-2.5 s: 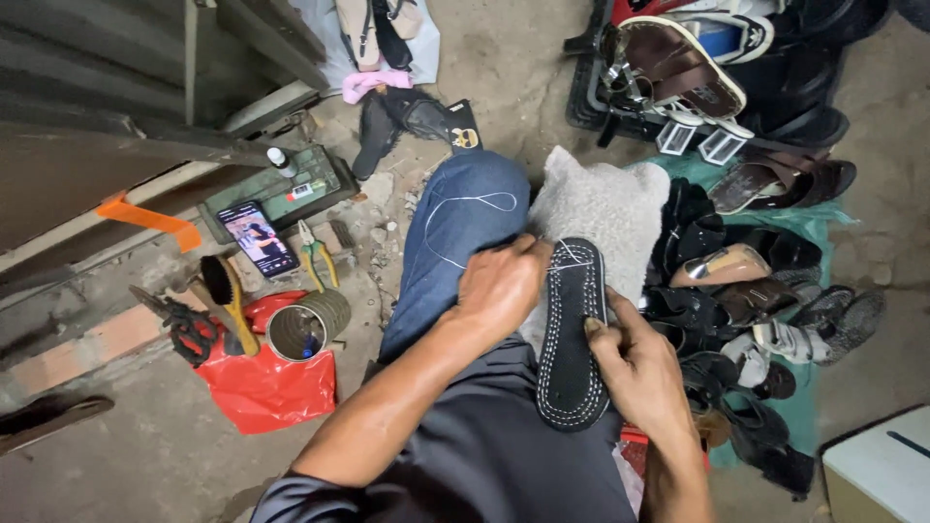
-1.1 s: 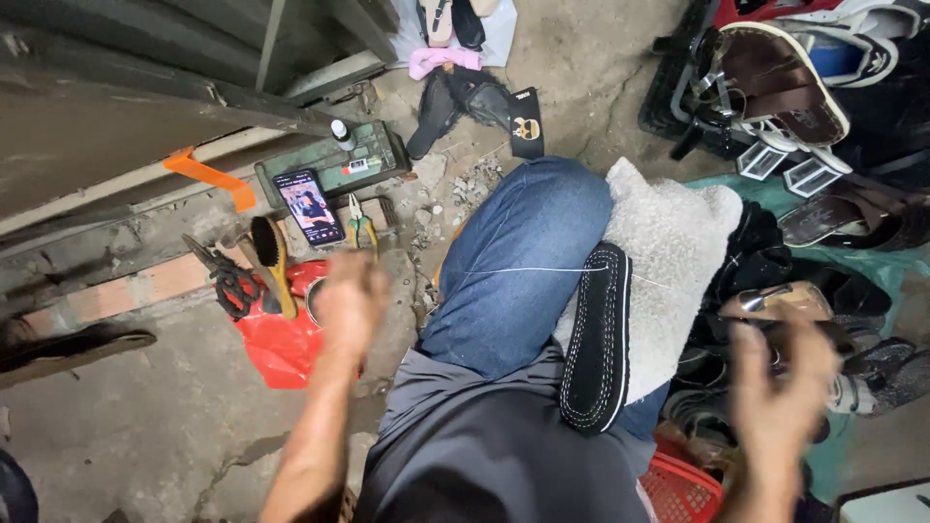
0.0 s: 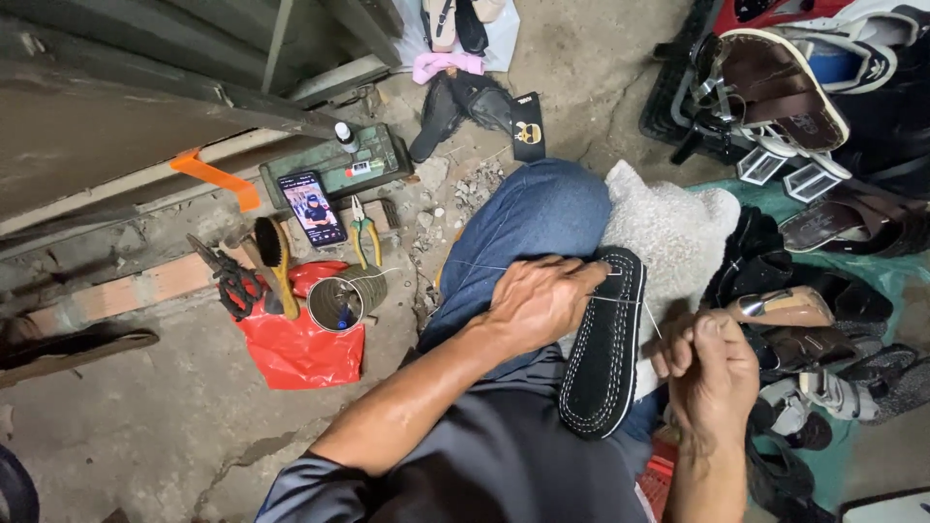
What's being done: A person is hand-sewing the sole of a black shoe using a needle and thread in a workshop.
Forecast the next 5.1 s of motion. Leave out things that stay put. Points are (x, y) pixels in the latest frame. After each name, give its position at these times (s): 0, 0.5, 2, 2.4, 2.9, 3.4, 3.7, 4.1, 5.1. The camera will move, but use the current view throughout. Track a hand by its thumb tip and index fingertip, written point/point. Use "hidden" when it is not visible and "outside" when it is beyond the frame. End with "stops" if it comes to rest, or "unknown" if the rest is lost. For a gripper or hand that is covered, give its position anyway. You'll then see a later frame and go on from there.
black shoe sole with white stitching: (602, 343) (603, 337) (718, 353) (720, 354) (714, 354) (694, 372) (668, 398) (649, 393) (619, 396)
wooden-handled stitching awl: (593, 296) (599, 306) (601, 300) (642, 305) (632, 303) (633, 302) (612, 298) hidden hidden
white sewing thread: (472, 266) (497, 263) (513, 271) (553, 281) (550, 277) (552, 274) (507, 264) stops
left hand: (573, 281)/(600, 272) (593, 293)/(615, 273) (599, 319)/(616, 294) (632, 333)/(660, 307) (614, 331)/(651, 321) (608, 323)/(657, 311) (601, 323)/(641, 307) (584, 312)/(638, 302) (611, 319)/(617, 317)
right hand: (705, 320)/(688, 342) (644, 338)/(641, 306) (716, 363)/(689, 385) (733, 360)/(717, 365) (717, 366)/(708, 369) (674, 398)/(683, 399) (650, 389)/(693, 376) (621, 385)/(653, 356) (664, 341)/(664, 319)

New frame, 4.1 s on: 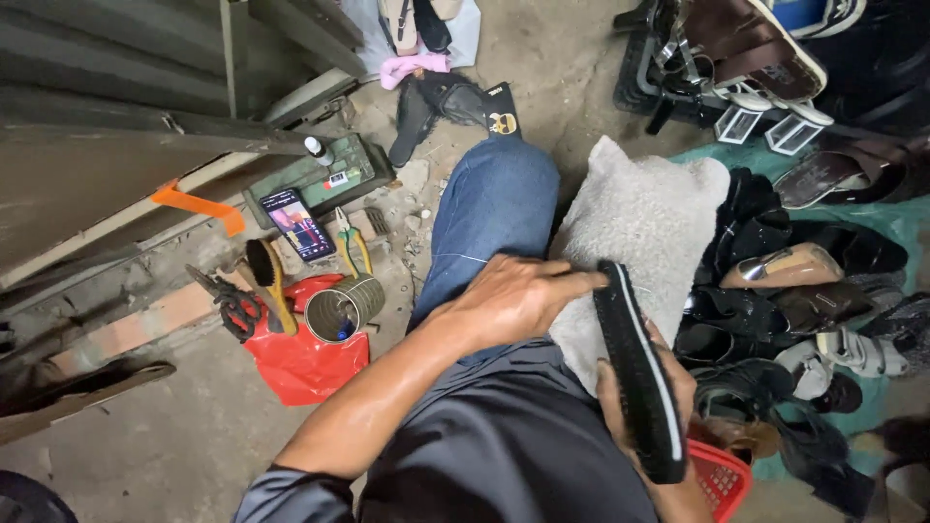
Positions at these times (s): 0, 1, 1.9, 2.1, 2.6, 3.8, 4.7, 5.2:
black shoe sole with white stitching: (638, 369) (601, 376) (577, 340) (572, 333) (575, 330) (587, 327) (591, 323) (595, 322)
wooden-handled stitching awl: hidden hidden hidden hidden (520, 270) (539, 263) (580, 265) hidden
white sewing thread: (462, 257) (465, 259) (444, 256) (467, 260) (514, 269) (513, 262) (458, 260) (506, 262)
left hand: (555, 294)/(605, 278) (579, 298)/(585, 295) (573, 282)/(547, 270) (565, 279)/(504, 258) (532, 272)/(503, 273) (534, 275)/(505, 295) (568, 267)/(563, 261) (447, 280)/(451, 295)
right hand: (601, 363)/(631, 331) (635, 313)/(633, 291) (609, 307)/(582, 264) (603, 301)/(572, 257) (619, 363)/(607, 350) (627, 325)/(608, 320) (580, 392)/(618, 305) (612, 367)/(622, 311)

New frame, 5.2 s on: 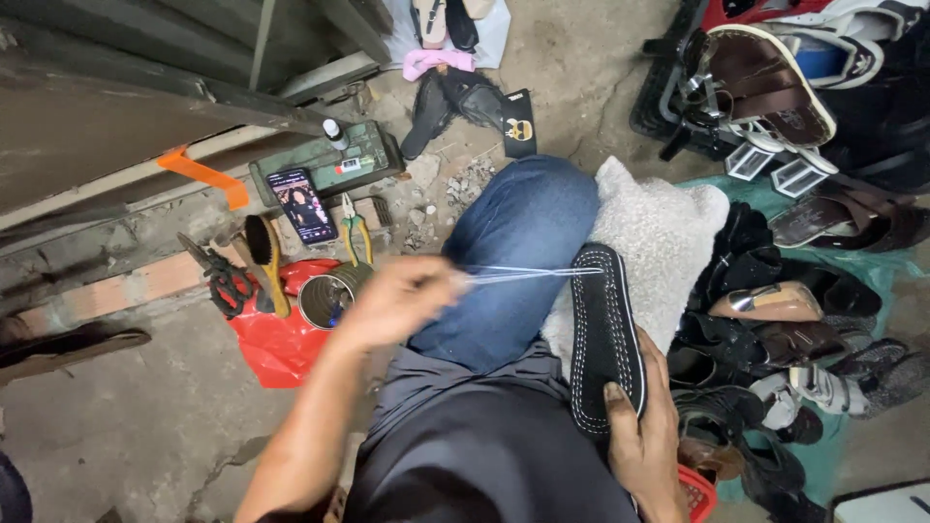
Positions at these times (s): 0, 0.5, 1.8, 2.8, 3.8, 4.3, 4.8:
black shoe sole with white stitching: (604, 340) (590, 338) (593, 332) (668, 351) (699, 351) stops
wooden-handled stitching awl: hidden hidden (581, 306) (612, 308) (579, 279) stops
white sewing thread: (523, 272) (496, 267) (498, 239) (505, 247) stops
left hand: (464, 283)/(464, 298) (353, 243)/(338, 220) (557, 279)/(567, 289) (604, 296)/(601, 293) (555, 315)/(577, 278) stops
right hand: (619, 386)/(632, 332) (590, 386)/(613, 330) (672, 343)/(664, 359) (641, 436)/(700, 395) (694, 363)/(708, 348) (698, 363)/(721, 337) (696, 362)/(714, 337)

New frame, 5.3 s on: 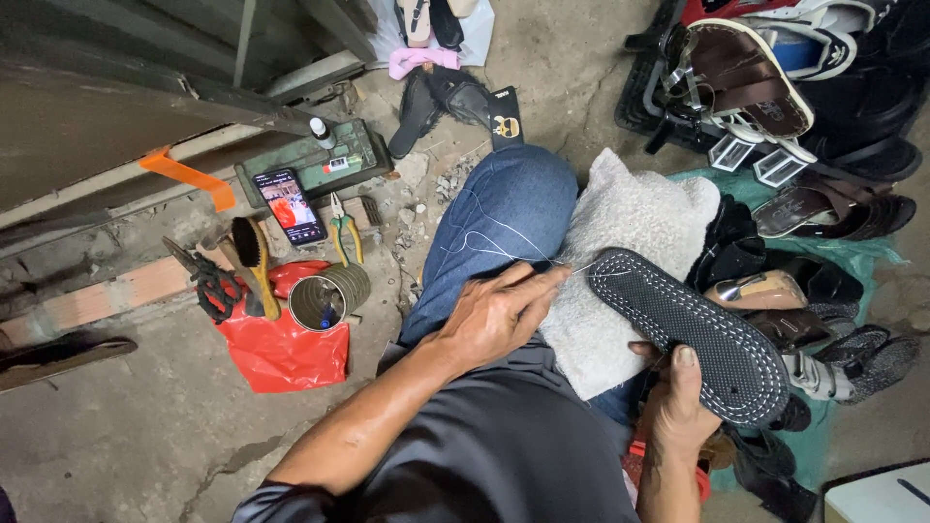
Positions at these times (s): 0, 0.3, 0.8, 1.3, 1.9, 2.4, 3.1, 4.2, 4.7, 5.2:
black shoe sole with white stitching: (687, 334) (687, 335) (688, 333) (685, 326) (700, 324) (685, 338) (609, 353) (582, 336) (577, 329) (578, 316)
wooden-handled stitching awl: (570, 272) (570, 272) (568, 272) (583, 272) (600, 272) (597, 274) hidden hidden hidden (468, 247)
white sewing thread: (494, 238) (494, 239) (493, 239) (513, 244) (525, 239) (520, 241) (477, 235) (473, 236) (479, 236) (521, 245)
left hand: (547, 298)/(568, 269) (546, 298)/(567, 269) (546, 296)/(565, 268) (575, 297)/(598, 283) (582, 295)/(615, 285) (577, 296)/(618, 285) (558, 280)/(589, 270) (569, 269)/(570, 273) (549, 271)/(561, 265) (524, 274)/(453, 268)
right hand: (680, 349)/(691, 330) (679, 346)/(692, 323) (680, 346)/(691, 325) (689, 340)/(701, 328) (707, 334)/(710, 338) (677, 346)/(670, 339) (598, 385)/(636, 338) (613, 293)/(613, 267) (604, 302)/(603, 257) (608, 301)/(630, 258)

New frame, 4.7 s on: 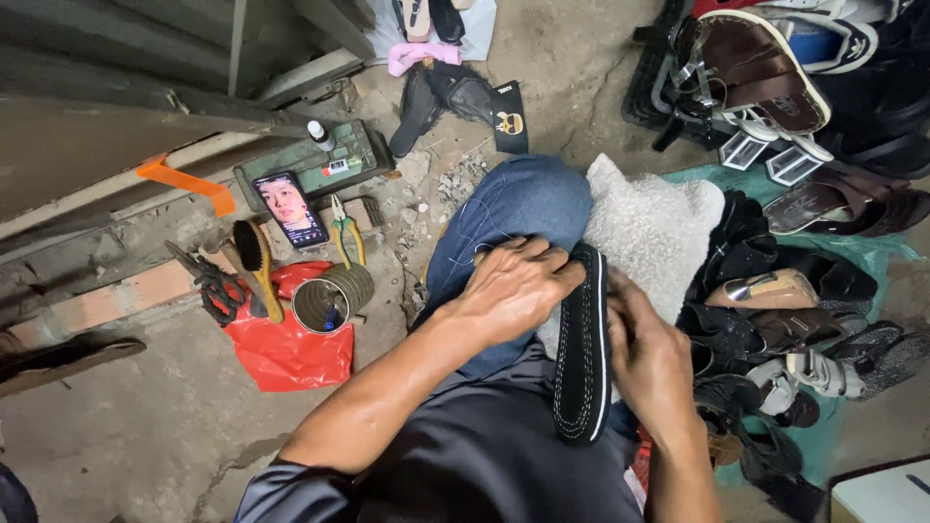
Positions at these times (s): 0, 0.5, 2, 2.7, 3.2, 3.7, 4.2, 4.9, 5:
black shoe sole with white stitching: (583, 343) (584, 331) (582, 332) (604, 363) (599, 356) (593, 347) (602, 348) (581, 333) (580, 335)
wooden-handled stitching awl: hidden (471, 257) (560, 335) (596, 311) (406, 298) (315, 303) (576, 327) (568, 325) (569, 330)
white sewing thread: (482, 247) (525, 256) (508, 256) (506, 260) (503, 291) (491, 283) (468, 289) (458, 288) (457, 289)
left hand: (554, 281)/(567, 276) (528, 286)/(456, 278) (556, 322)/(545, 316) (594, 301)/(596, 283) (415, 301)/(413, 315) (317, 310)/(307, 309) (553, 320)/(558, 318) (548, 322)/(575, 285) (545, 322)/(574, 289)
right hand: (611, 315)/(610, 269) (615, 316)/(637, 271) (600, 338)/(613, 286) (641, 377)/(628, 332) (620, 369)/(619, 326) (619, 360)/(616, 324) (627, 363)/(633, 330) (700, 328)/(731, 309) (650, 313)/(691, 278)

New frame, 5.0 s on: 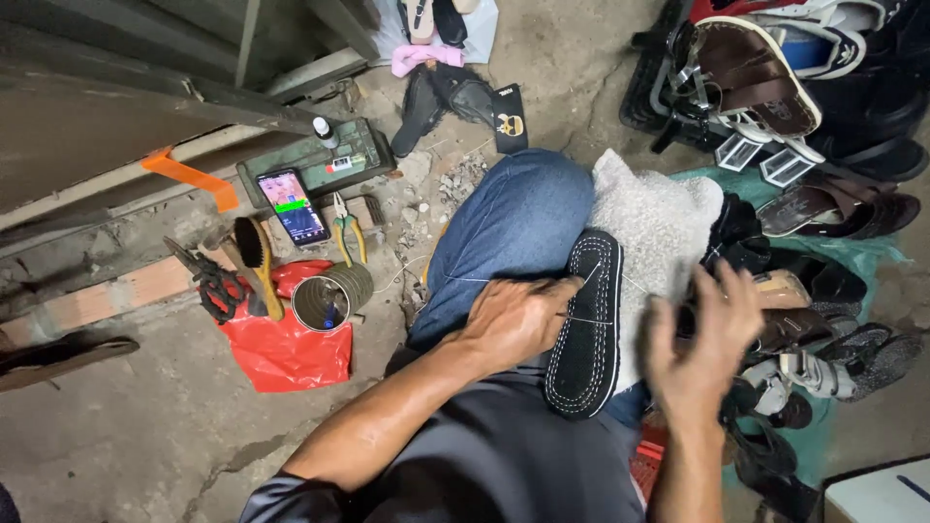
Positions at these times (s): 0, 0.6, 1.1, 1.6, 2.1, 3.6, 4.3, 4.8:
black shoe sole with white stitching: (587, 324) (588, 334) (593, 341) (658, 350) (716, 345) (709, 338) (687, 359) (666, 368)
wooden-handled stitching awl: (575, 320) (578, 325) (586, 334) (606, 327) (620, 333) (627, 288) (607, 274) (595, 292)
white sewing thread: (465, 279) (471, 278) (476, 276) (495, 280) (495, 281) (478, 284) (462, 278) (464, 275)
left hand: (552, 312)/(580, 279) (561, 323)/(591, 291) (576, 324)/(599, 297) (617, 326)/(635, 293) (626, 332)/(648, 301) (616, 314)/(656, 301) (611, 299)/(653, 280) (579, 295)/(617, 271)
right hand: (656, 301)/(695, 267) (722, 329)/(700, 338) (666, 367)/(653, 318) (685, 406)/(691, 343) (696, 350)/(683, 340) (698, 358)/(690, 352) (650, 366)/(679, 341) (639, 383)/(672, 347)

